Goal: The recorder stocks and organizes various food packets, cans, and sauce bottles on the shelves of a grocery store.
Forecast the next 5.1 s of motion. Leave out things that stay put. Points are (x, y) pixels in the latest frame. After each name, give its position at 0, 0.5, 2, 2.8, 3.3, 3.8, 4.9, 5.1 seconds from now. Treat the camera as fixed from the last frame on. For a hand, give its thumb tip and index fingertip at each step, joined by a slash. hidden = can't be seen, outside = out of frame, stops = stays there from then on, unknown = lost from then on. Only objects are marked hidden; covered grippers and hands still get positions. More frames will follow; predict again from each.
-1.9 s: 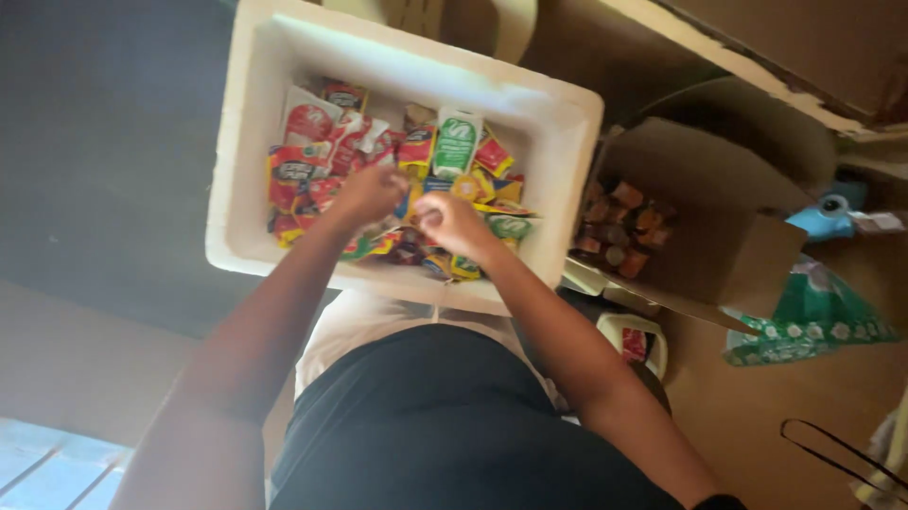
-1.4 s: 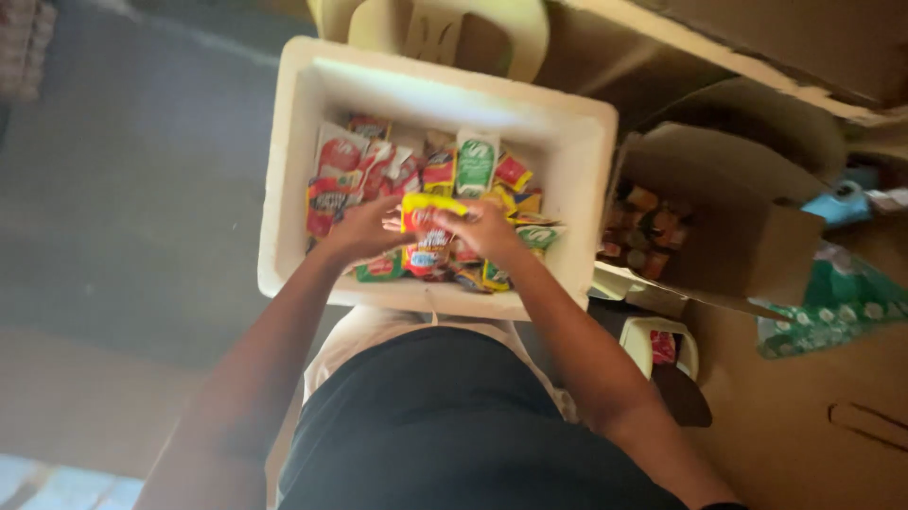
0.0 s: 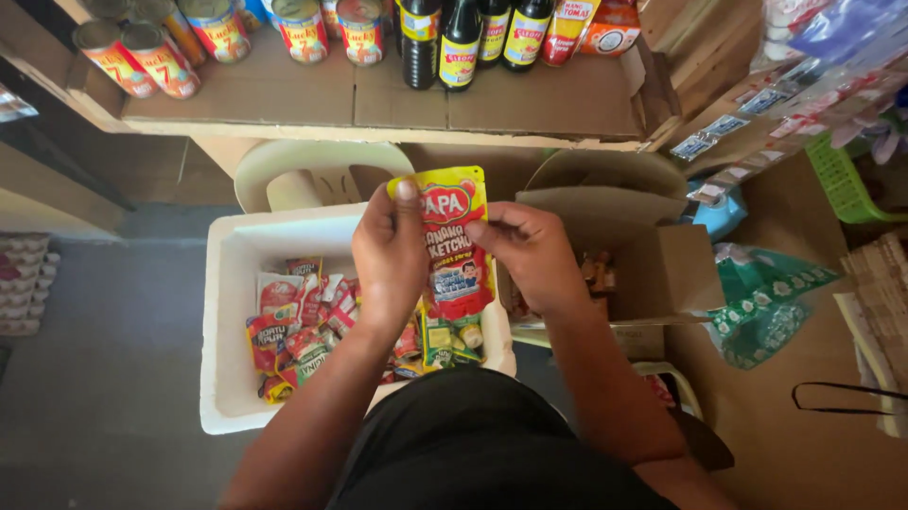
red and yellow Papa banana ketchup pouch: (451, 241) (488, 190) outside outside outside hidden hidden hidden
yellow Mang Tomas sauce pouch: (567, 28) (567, 28) (567, 28) (567, 28) (567, 28) (567, 28) (719, 1) outside
left hand: (411, 185)/(424, 200) (463, 231)/(462, 216) outside outside outside outside (715, 20)/outside outside
right hand: (471, 232)/(463, 223) (503, 203)/(499, 187) outside outside outside outside (763, 1)/outside outside

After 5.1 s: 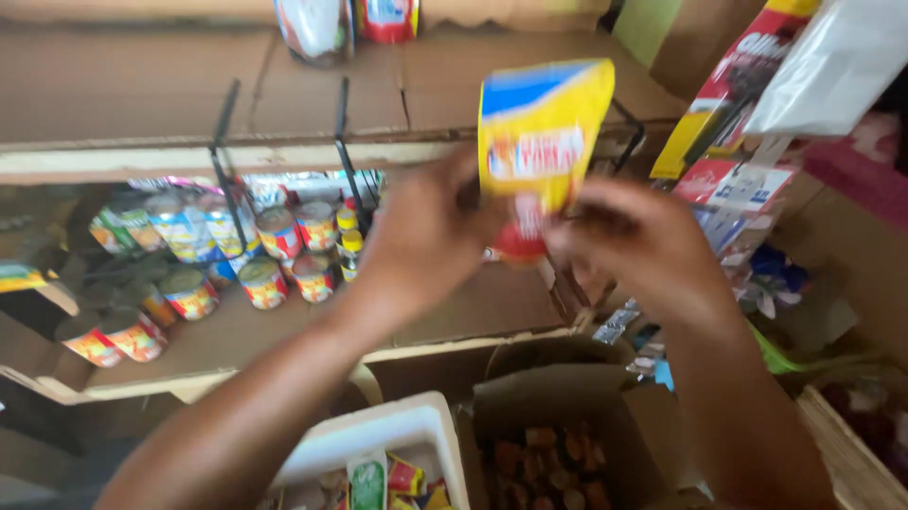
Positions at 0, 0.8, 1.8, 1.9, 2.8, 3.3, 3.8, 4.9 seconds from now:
yellow Mang Tomas sauce pouch: (536, 156) outside outside outside hidden hidden hidden hidden
left hand: (526, 199)/(524, 156) (361, 27)/(364, 20) (360, 36)/(360, 21) (364, 46)/(360, 28) unknown
right hand: (556, 230)/(551, 204) (379, 6)/(371, 10) (379, 3)/(381, 8) (380, 17)/(381, 20) unknown

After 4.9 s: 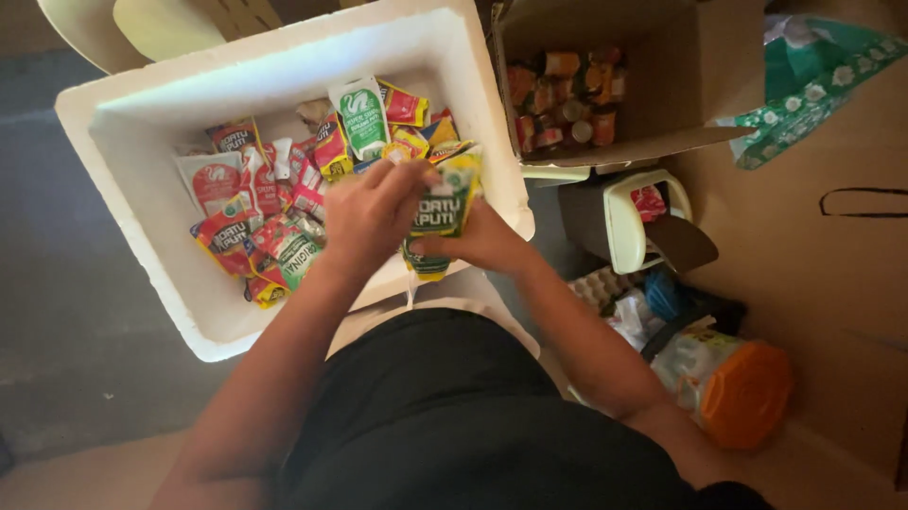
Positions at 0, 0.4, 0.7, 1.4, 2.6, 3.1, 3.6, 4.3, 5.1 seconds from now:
green Datu Puti vinegar pouches: (440, 213) (451, 172) (462, 167) hidden hidden hidden hidden hidden hidden
left hand: (423, 183)/(427, 174) (421, 181)/(410, 153) (432, 187)/(428, 166) unknown
right hand: (423, 251)/(420, 217) (447, 207)/(441, 181) (458, 190)/(460, 150) unknown

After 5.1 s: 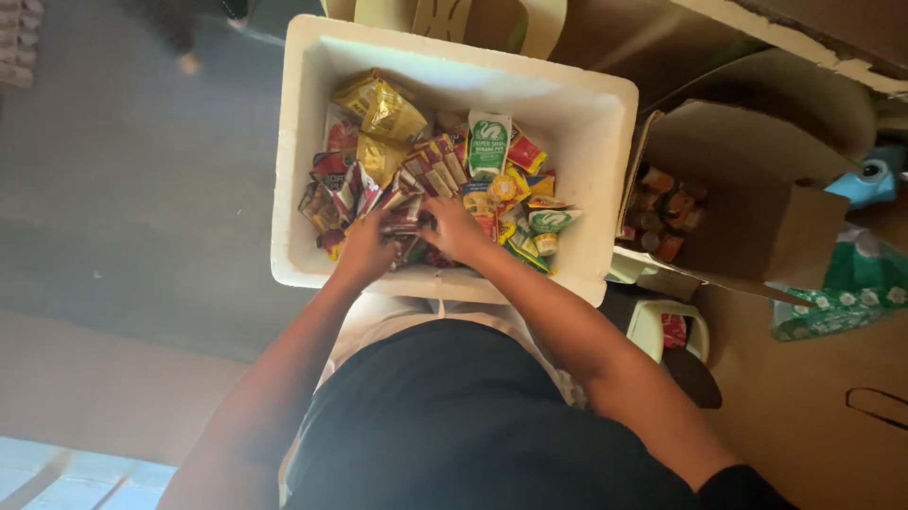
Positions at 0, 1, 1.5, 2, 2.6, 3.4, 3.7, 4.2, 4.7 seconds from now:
strip of yellow and maroon oyster sauce sachets: (409, 201) (695, 315) (668, 258) (735, 374) (722, 410) (683, 336) (690, 369) (731, 402) (519, 256)
left hand: (399, 247)/(389, 212) (631, 296)/(684, 229) (632, 270)/(629, 184) (641, 304)/(647, 228) (620, 285)/(631, 261) (597, 250)/(604, 230) (561, 207)/(616, 207) (630, 351)/(643, 251) (523, 196)/(529, 193)
right hand: (418, 235)/(423, 208) (766, 210)/(729, 218) (696, 233)/(718, 163) (702, 285)/(777, 197) (704, 305)/(736, 287) (736, 294)/(762, 282) (693, 330)/(714, 337) (717, 287)/(767, 232) (566, 227)/(564, 203)

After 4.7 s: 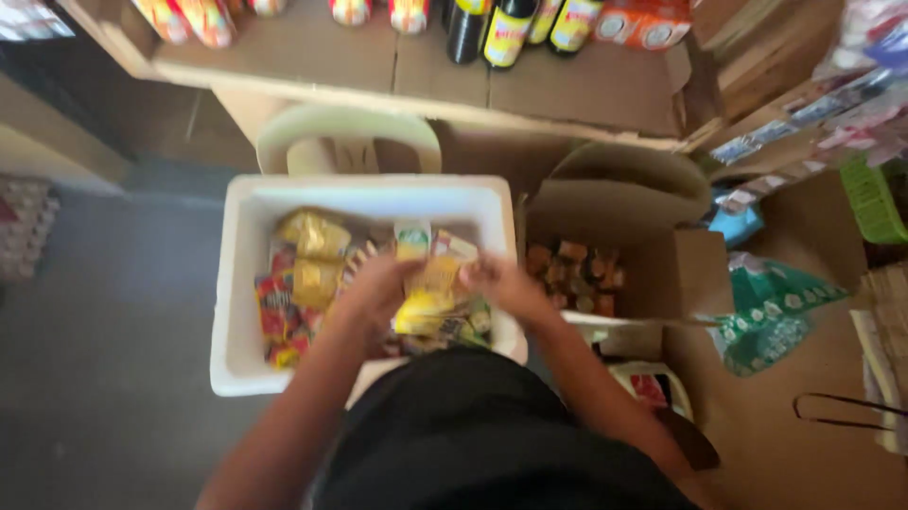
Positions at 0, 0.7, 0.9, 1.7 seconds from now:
strip of yellow and maroon oyster sauce sachets: (434, 286) (453, 214) (448, 238) (463, 226)
left hand: (429, 249)/(437, 251) (440, 248)/(444, 218) (430, 232)/(440, 209) (432, 227)/(440, 206)
right hand: (472, 269)/(470, 257) (482, 220)/(470, 194) (477, 232)/(466, 211) (495, 252)/(480, 226)

